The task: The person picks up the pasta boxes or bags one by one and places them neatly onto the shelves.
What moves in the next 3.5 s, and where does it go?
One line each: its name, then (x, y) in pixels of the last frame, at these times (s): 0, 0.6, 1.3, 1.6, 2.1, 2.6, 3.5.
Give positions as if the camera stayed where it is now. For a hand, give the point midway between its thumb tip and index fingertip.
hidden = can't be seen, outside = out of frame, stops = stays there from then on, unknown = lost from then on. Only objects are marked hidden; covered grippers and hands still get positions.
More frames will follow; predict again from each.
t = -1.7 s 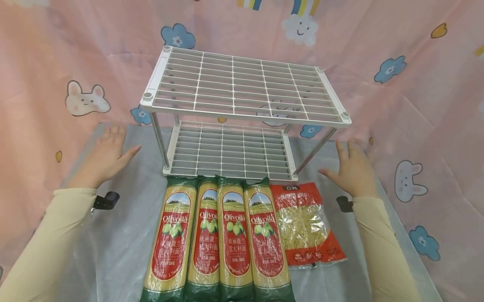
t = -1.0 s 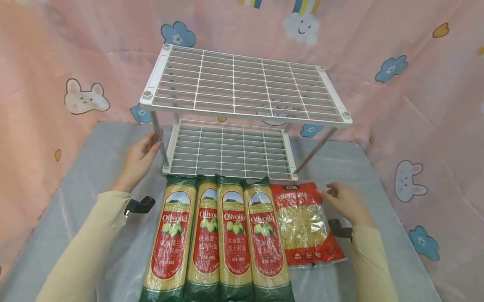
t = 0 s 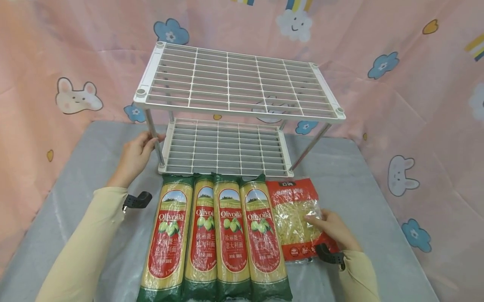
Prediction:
red bag of fusilli pasta: (299, 220) (298, 219) (298, 217) (300, 217) (303, 217) (309, 213) (305, 197)
right hand: (313, 217) (311, 216) (309, 212) (312, 211) (316, 211) (325, 203) (329, 187)

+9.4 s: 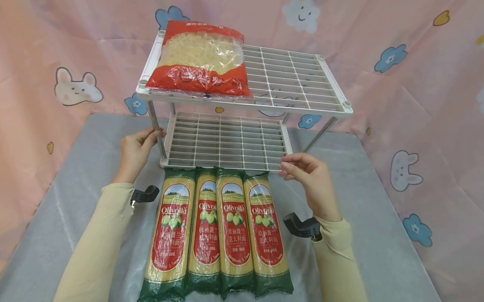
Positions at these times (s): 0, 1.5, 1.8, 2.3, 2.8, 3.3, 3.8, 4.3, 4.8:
right hand: (288, 162) (282, 212) (282, 218) (281, 230) (277, 241) (275, 240) (272, 241) (273, 236) (275, 236)

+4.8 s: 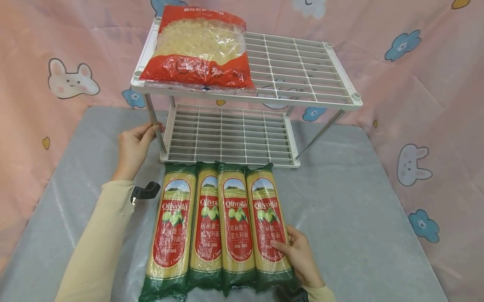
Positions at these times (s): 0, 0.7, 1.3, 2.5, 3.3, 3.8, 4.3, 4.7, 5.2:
green Olivoilà spaghetti pack: (268, 224) (274, 223) (282, 218) (297, 208) (301, 196) (298, 156) (293, 126) (293, 103) (288, 74)
right hand: (278, 233) (284, 231) (292, 228) (309, 223) (315, 213) (312, 174) (305, 142) (305, 115) (297, 78)

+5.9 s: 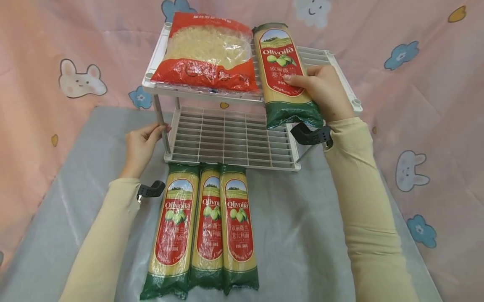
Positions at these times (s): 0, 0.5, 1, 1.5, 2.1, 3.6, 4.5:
right hand: (293, 81) (299, 81) (315, 84) (329, 98) (320, 139) (274, 209) (259, 218)

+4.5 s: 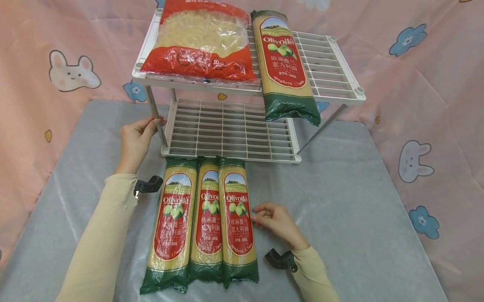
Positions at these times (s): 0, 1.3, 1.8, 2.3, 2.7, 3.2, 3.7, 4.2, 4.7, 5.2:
green Olivoilà spaghetti pack: (237, 219) (237, 219) (237, 219) (238, 220) (238, 220) (239, 220) (239, 221) (241, 221) (247, 222) (261, 218)
right hand: (259, 213) (252, 218) (249, 220) (252, 222) (252, 220) (248, 219) (247, 220) (251, 220) (256, 219) (271, 216)

